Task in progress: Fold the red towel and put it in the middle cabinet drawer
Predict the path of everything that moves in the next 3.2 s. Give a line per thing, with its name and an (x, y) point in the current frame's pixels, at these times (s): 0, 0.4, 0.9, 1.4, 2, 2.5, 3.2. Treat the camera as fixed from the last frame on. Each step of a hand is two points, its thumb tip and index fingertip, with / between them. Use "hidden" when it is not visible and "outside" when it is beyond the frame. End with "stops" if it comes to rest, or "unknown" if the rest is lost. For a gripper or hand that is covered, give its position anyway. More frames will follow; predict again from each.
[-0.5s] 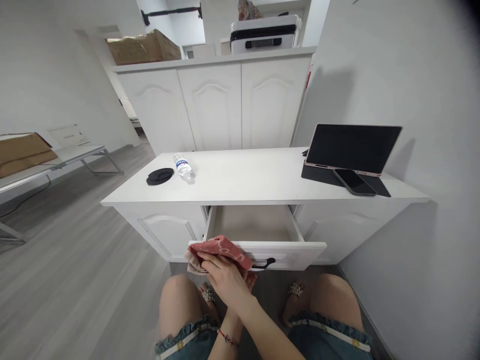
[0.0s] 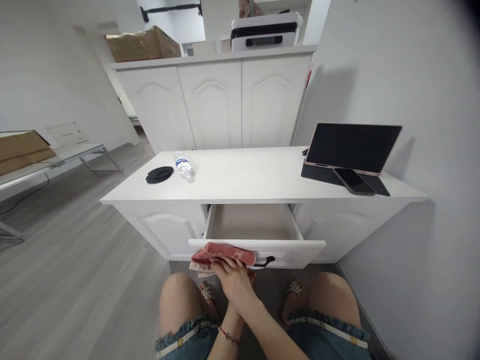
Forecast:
red patterned towel: (223, 257) (239, 254) (285, 258) (310, 256) (282, 262) (234, 265) (215, 248)
right hand: (218, 270)/(208, 263) (241, 272)/(231, 260) (287, 265)/(288, 261) (310, 261)/(313, 258) (277, 264)/(280, 260) (239, 264)/(241, 257) (236, 251)/(235, 244)

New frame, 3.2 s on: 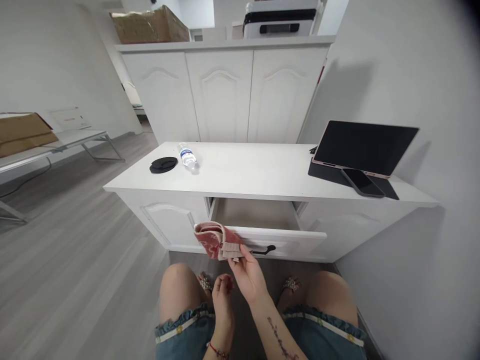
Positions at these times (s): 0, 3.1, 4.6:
red patterned towel: (218, 241) (259, 288) (266, 269)
white drawer with black handle: (258, 243) (252, 213) (252, 212)
left hand: (228, 275)/(229, 278) (249, 215)/(243, 221) (237, 266)/(241, 262)
right hand: (239, 245)/(238, 238) (259, 287)/(256, 280) (270, 258)/(269, 253)

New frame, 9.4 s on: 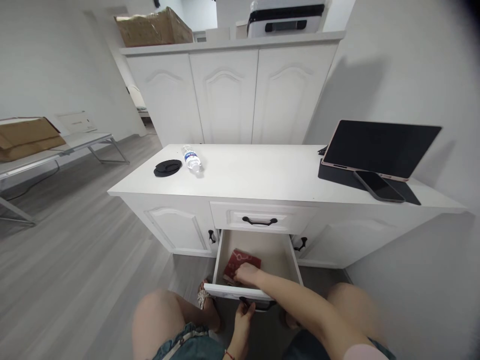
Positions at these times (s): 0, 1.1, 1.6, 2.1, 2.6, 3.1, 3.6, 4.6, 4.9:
red patterned towel: (241, 267) (237, 240) (243, 240) (267, 242) (269, 259) (255, 263) (238, 267) (233, 250) (226, 261)
white drawer with black handle: (259, 297) (258, 297) (257, 298) (258, 297) (258, 296) (259, 296) (259, 296) (260, 275) (258, 270)
left hand: (254, 302)/(253, 301) (254, 302)/(253, 305) (254, 302)/(253, 303) (255, 302)/(253, 304) (256, 303)/(253, 304) (256, 303)/(253, 303) (255, 301)/(254, 299) (257, 275)/(255, 280) (255, 257)/(256, 259)
right hand: (241, 280)/(237, 285) (241, 248)/(234, 244) (249, 243)/(242, 239) (269, 250)/(262, 243) (269, 277)/(263, 269) unknown

